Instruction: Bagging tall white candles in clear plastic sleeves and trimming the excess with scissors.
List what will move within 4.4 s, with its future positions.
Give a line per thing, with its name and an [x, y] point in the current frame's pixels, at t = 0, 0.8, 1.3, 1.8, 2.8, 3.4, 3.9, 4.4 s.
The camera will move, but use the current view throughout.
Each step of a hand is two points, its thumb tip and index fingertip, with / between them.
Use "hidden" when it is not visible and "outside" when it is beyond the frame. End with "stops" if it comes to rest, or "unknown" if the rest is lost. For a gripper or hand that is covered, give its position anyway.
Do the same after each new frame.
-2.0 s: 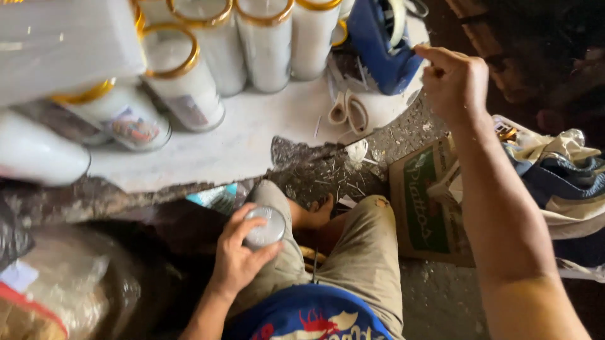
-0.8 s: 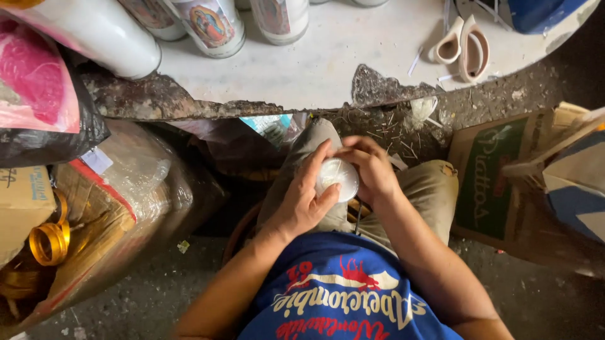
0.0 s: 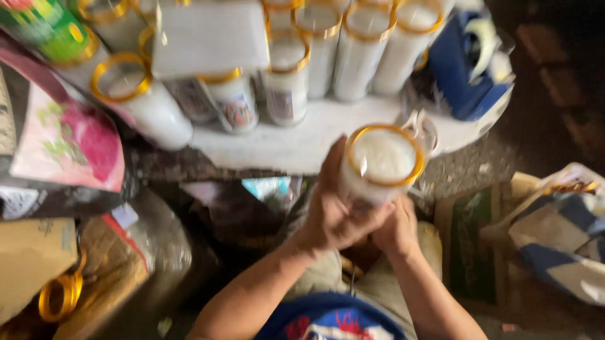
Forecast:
tall white candle with gold rim: [377, 172] [361, 123] [362, 118] [360, 112] [369, 113] [371, 109] [371, 110] [358, 125]
left hand: [386, 208]/[340, 138] [379, 142]/[343, 51] [395, 140]/[320, 60] [382, 130]/[332, 61] [388, 132]/[340, 64] [395, 132]/[340, 71] [395, 130]/[341, 68] [358, 152]/[332, 60]
right hand: [394, 194]/[377, 193] [394, 105]/[396, 131] [387, 137]/[379, 145] [507, 64]/[502, 68] [460, 131]/[460, 99] [370, 121]/[385, 115] [411, 118]/[415, 122] [408, 86]/[404, 85]

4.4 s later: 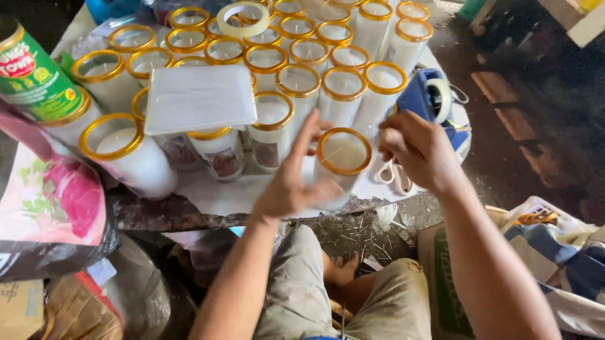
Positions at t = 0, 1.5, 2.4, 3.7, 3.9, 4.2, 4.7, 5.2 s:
tall white candle with gold rim: [339, 169] [342, 146] [344, 147] [344, 143] [342, 146] [345, 153] [347, 141] [344, 138]
left hand: [341, 194]/[313, 112] [358, 163]/[317, 104] [359, 162]/[316, 106] [367, 159]/[316, 108] [360, 163]/[321, 108] [352, 176]/[324, 111] [347, 177]/[322, 137] [349, 172]/[321, 138]
right hand: [381, 134]/[378, 132] [485, 111]/[480, 115] [467, 148]/[464, 129] [379, 147]/[384, 151] [367, 148]/[387, 138] [372, 152]/[375, 138] [392, 114]/[405, 99] [369, 99]/[396, 63]

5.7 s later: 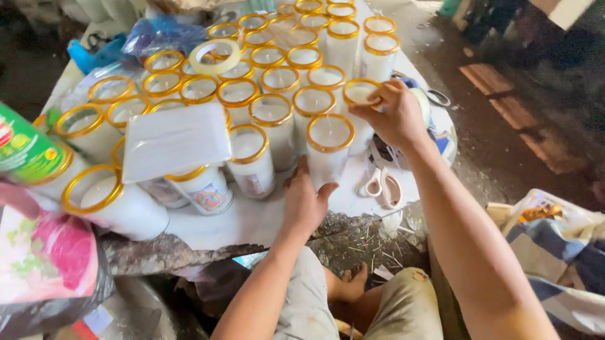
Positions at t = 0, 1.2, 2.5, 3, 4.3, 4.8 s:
tall white candle with gold rim: [327, 150] [325, 114] stops
tall white candle with gold rim: [117, 202] [117, 202] [322, 167] [323, 162] stops
clear plastic sleeve: hidden hidden hidden hidden [102, 84] [77, 67]
left hand: [336, 183]/[304, 156] [158, 212]/[68, 236] [339, 192]/[301, 136] [333, 185]/[287, 123] [90, 57]/[98, 74] [115, 32]/[120, 44]
right hand: [351, 111]/[369, 100] [254, 203]/[251, 183] [339, 180]/[351, 150] [353, 154]/[357, 132] [352, 232]/[355, 212] [330, 237]/[332, 216]

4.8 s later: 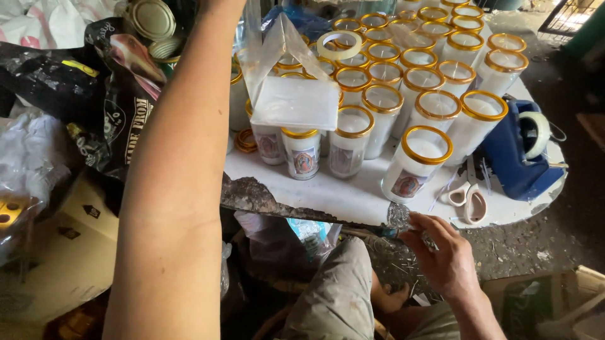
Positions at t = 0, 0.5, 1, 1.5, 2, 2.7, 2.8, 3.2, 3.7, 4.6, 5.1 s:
white-handled scissors: [470, 191] [470, 191] [470, 191] [470, 191] [470, 191] [485, 262] [467, 290] [446, 319] [442, 310] [441, 306] [437, 303]
clear plastic sleeve: [250, 38] [392, 85] [376, 268] [361, 250] [383, 248] [361, 260] [363, 263] [383, 262] [383, 261] [378, 264] [381, 267]
left hand: [285, 15]/[285, 25] [380, 88]/[387, 93] [369, 278]/[370, 280] [357, 236]/[358, 244] [370, 224]/[370, 222] [369, 211]/[370, 218] [372, 212]/[373, 219] [393, 218]/[394, 225] [393, 220]/[395, 226] [395, 224]/[395, 233] [400, 232]/[408, 227]
right hand: [402, 236]/[409, 217] [427, 236]/[403, 213] [363, 239]/[365, 222] [382, 268]/[378, 256] [438, 217]/[440, 212] [502, 295]/[480, 255] [480, 329]/[462, 285] outside/[444, 318] outside/[439, 310] outside/[438, 305] [452, 339]/[437, 303]

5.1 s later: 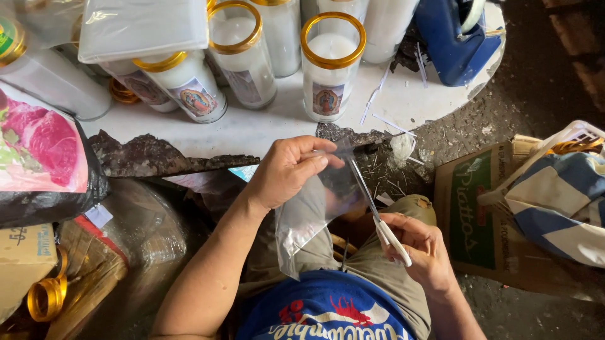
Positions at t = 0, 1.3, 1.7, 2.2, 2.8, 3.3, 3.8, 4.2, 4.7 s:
white-handled scissors: [378, 220] [378, 213] [386, 214] [398, 216] [416, 180] [452, 175] [430, 182] [399, 240] [404, 239]
clear plastic sleeve: [312, 203] [314, 217] [310, 220] [303, 225] [324, 219] [378, 194] [372, 199] [376, 199] [375, 194]
left hand: [326, 160]/[337, 151] [339, 177]/[353, 165] [337, 182]/[354, 173] [333, 188]/[356, 179] [361, 193]/[386, 174] [326, 192]/[330, 198] [355, 178]/[349, 180] [371, 182]/[356, 189] [364, 201]/[361, 210]
right hand: [393, 252]/[380, 218] [393, 242]/[380, 213] [407, 246]/[389, 216] [409, 248]/[403, 214] [399, 212]/[423, 167] [418, 174]/[451, 148] [396, 199]/[430, 168] [419, 264]/[367, 239] [418, 251]/[380, 238]

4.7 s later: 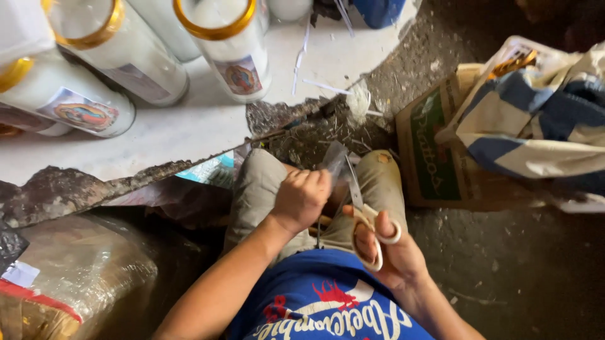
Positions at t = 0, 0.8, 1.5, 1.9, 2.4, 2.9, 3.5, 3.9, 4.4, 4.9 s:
tall white candle with gold rim: [230, 42] [230, 42] [230, 42] [230, 42] [230, 42] [230, 42] [240, 41] [244, 43] [247, 106] [239, 151]
white-handled scissors: [362, 211] [328, 36] [335, 34] stops
clear plastic sleeve: [332, 165] [291, 177] [318, 176] outside outside outside [227, 4] [228, 6] [230, 72] [233, 138]
left hand: [323, 176]/[322, 186] [278, 180]/[275, 179] [303, 193]/[303, 202] outside [196, 41]/outside [240, 123]/[245, 93] [256, 70]/outside [276, 76]/outside [283, 181]/[236, 122] [263, 224]/[248, 169]
right hand: [382, 214]/[346, 210] [349, 51]/[348, 34] [344, 204]/[342, 192] outside outside [266, 31]/outside [256, 72]/[249, 26] [261, 106]/[261, 54] [292, 181]/[286, 107] [279, 193]/[278, 148]

